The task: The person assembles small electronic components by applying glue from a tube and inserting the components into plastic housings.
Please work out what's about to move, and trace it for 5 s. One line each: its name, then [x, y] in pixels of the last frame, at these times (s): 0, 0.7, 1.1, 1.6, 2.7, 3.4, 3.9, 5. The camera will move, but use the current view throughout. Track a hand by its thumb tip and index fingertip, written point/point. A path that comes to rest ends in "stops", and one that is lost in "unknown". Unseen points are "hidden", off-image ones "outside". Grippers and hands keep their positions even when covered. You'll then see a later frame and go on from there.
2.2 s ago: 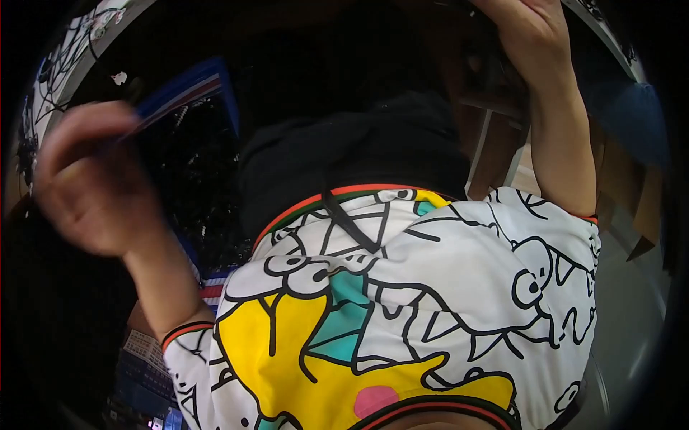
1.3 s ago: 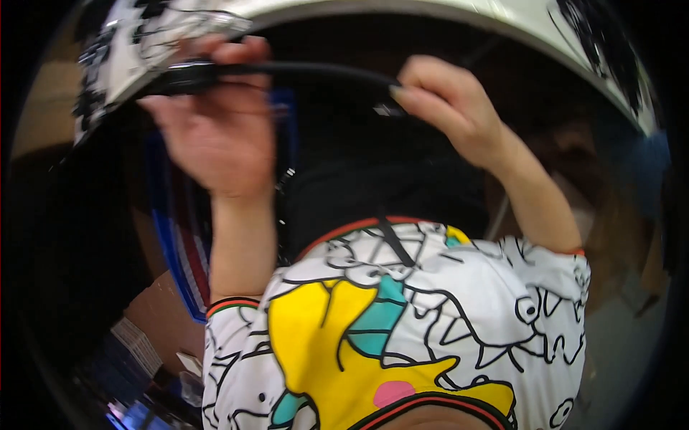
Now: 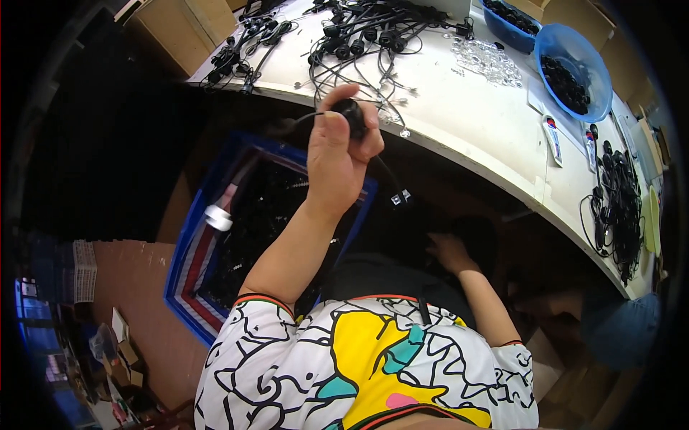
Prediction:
black gooseneck lamp housing with wired LED: [348, 117] [363, 131] [447, 204] [464, 233] [449, 209] [449, 209] [449, 210] [464, 197]
left hand: [326, 116]/[354, 87] [340, 116]/[377, 87] [447, 212]/[458, 192] [464, 247]/[468, 231] [438, 201]/[440, 196] [444, 205]/[439, 202] [447, 207]/[442, 207] [460, 197]/[457, 200]
right hand: [431, 247]/[432, 237] [433, 255]/[425, 249] [473, 209]/[473, 190] [480, 203]/[472, 202] [461, 219]/[457, 227] [460, 212]/[456, 218] [462, 210]/[457, 216] [468, 215]/[470, 207]

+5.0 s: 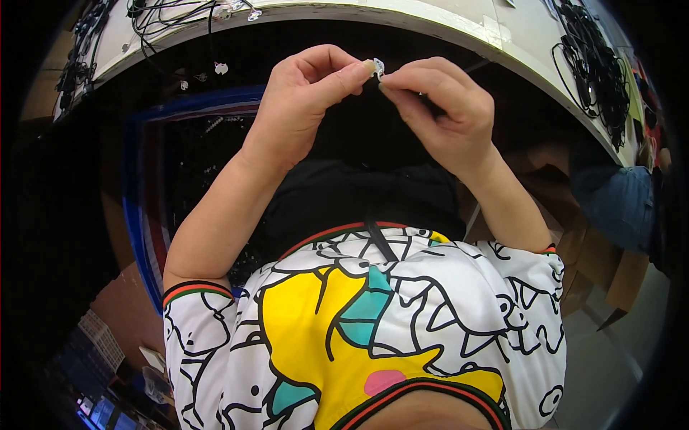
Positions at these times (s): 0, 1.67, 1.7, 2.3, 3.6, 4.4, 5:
black gooseneck lamp housing with wired LED: [378, 69] [353, 1] outside [376, 1] [390, 20] [397, 47] [394, 18]
white glue tube: hidden outside outside [462, 26] [511, 60] [524, 86] [515, 35]
left hand: [369, 70]/[369, 76] [394, 8]/[390, 16] [399, 2]/[395, 11] [424, 13]/outside [430, 46]/[431, 27] [429, 72]/[436, 46] [437, 46]/[432, 2]
right hand: [395, 93]/[392, 80] outside outside outside/[451, 4] [485, 16]/[485, 43] [477, 31]/[473, 62] outside/[481, 9]

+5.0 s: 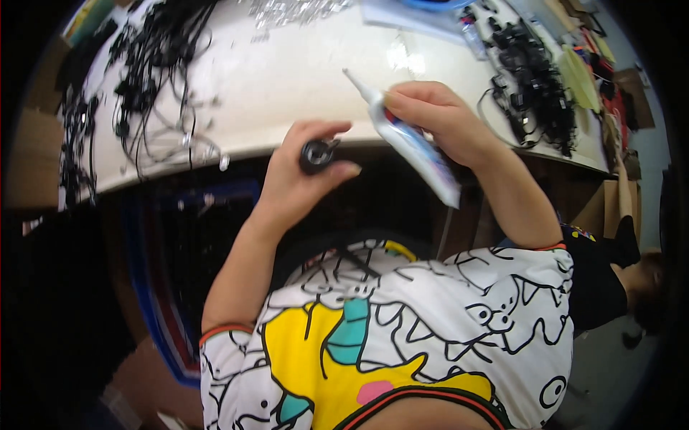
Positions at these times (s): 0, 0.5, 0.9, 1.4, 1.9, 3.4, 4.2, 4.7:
black gooseneck lamp housing with wired LED: [317, 156] [303, 150] [315, 126] [319, 129] [293, 132] [271, 142] [293, 142] [325, 142]
white glue tube: [411, 145] [393, 37] stops
bunch of clear lenses: hidden hidden hidden hidden hidden [299, 50] [310, 59] [310, 59]
clear round lens: hidden hidden hidden hidden hidden hidden [336, 87] [324, 137]
left hand: [353, 171]/[345, 127] [321, 170]/[319, 127] [319, 142]/[326, 99] [333, 158]/[332, 109] [308, 152]/[307, 112] [287, 159]/[283, 122] [299, 158]/[311, 138] [329, 165]/[333, 152]
right hand: [388, 102]/[383, 124] [377, 33]/[384, 38] [334, 217]/[318, 201] [333, 208]/[328, 205] [359, 194]/[344, 190] [301, 61]/[295, 38] [342, 93]/[343, 83] [338, 143]/[320, 125]

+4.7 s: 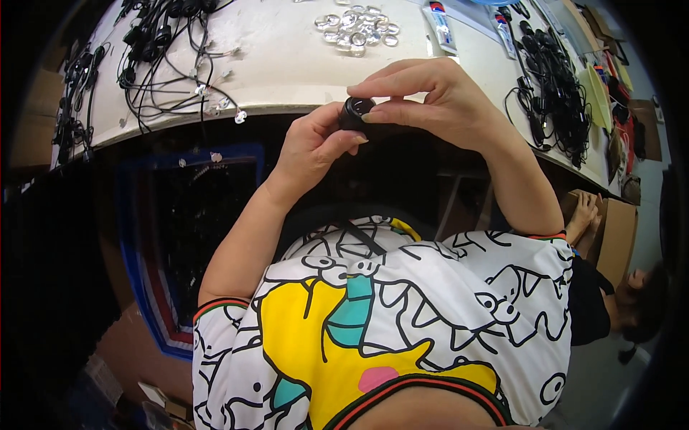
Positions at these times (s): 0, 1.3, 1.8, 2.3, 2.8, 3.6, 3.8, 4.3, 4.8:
black gooseneck lamp housing with wired LED: [356, 113] [270, 75] [327, 92] [361, 110] [393, 143] [403, 149] [409, 149] [435, 172] [447, 222]
clear round lens: [363, 105] hidden [327, 85] [367, 103] hidden hidden hidden hidden hidden
black plastic ring cap: hidden outside [388, 58] [379, 91] [406, 131] [416, 139] [423, 138] [451, 165] [464, 220]
left hand: [358, 136]/[363, 124] [276, 82]/[297, 70] [336, 112]/[346, 93] [366, 128]/[372, 110] [402, 156]/[406, 139] [410, 162]/[406, 148] [417, 165]/[410, 150] [436, 189]/[426, 174] [439, 242]/[440, 215]
right hand: [377, 115]/[361, 92] outside [391, 47]/[383, 36] [396, 99]/[376, 71] [423, 139]/[396, 110] [415, 160]/[409, 117] [423, 167]/[419, 121] [443, 197]/[446, 151] [450, 254]/[447, 197]

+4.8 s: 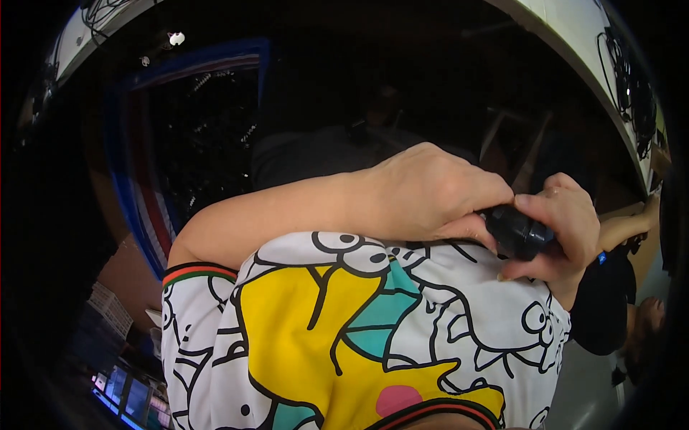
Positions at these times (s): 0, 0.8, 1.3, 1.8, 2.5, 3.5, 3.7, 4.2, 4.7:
black gooseneck lamp housing with wired LED: [506, 226] [487, 266] [481, 266] [479, 267] [471, 281] [475, 213] [467, 218] [462, 236] [473, 224]
black plastic ring cap: [531, 238] [502, 279] [495, 279] [491, 279] [487, 295] [491, 227] [484, 229] [479, 250] [491, 238]
left hand: [486, 247]/[498, 208] [467, 279]/[489, 244] [465, 282]/[483, 248] [464, 279]/[479, 250] [454, 291]/[474, 261] [465, 227]/[475, 198] [461, 235]/[468, 208] [458, 254]/[469, 227] [463, 238]/[474, 211]
right hand: [495, 271]/[521, 197] [489, 287]/[513, 260] [485, 291]/[509, 261] [475, 300]/[506, 259] [464, 315]/[503, 265] [473, 250]/[503, 207] [471, 256]/[495, 214] [468, 268]/[490, 233] [467, 261]/[503, 229]

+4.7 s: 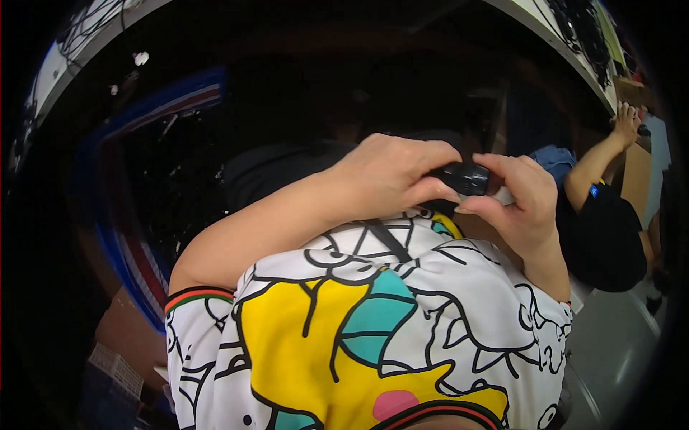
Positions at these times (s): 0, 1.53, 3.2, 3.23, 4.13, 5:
black gooseneck lamp housing with wired LED: [454, 176] [425, 157] hidden hidden hidden hidden
black plastic ring cap: [477, 180] [451, 164] hidden hidden hidden hidden
left hand: [448, 196]/[451, 168] [425, 178]/[422, 146] [364, 22]/[367, 2] [382, 21]/[384, 4] unknown
right hand: [460, 212]/[486, 168] [435, 186]/[457, 152] unknown

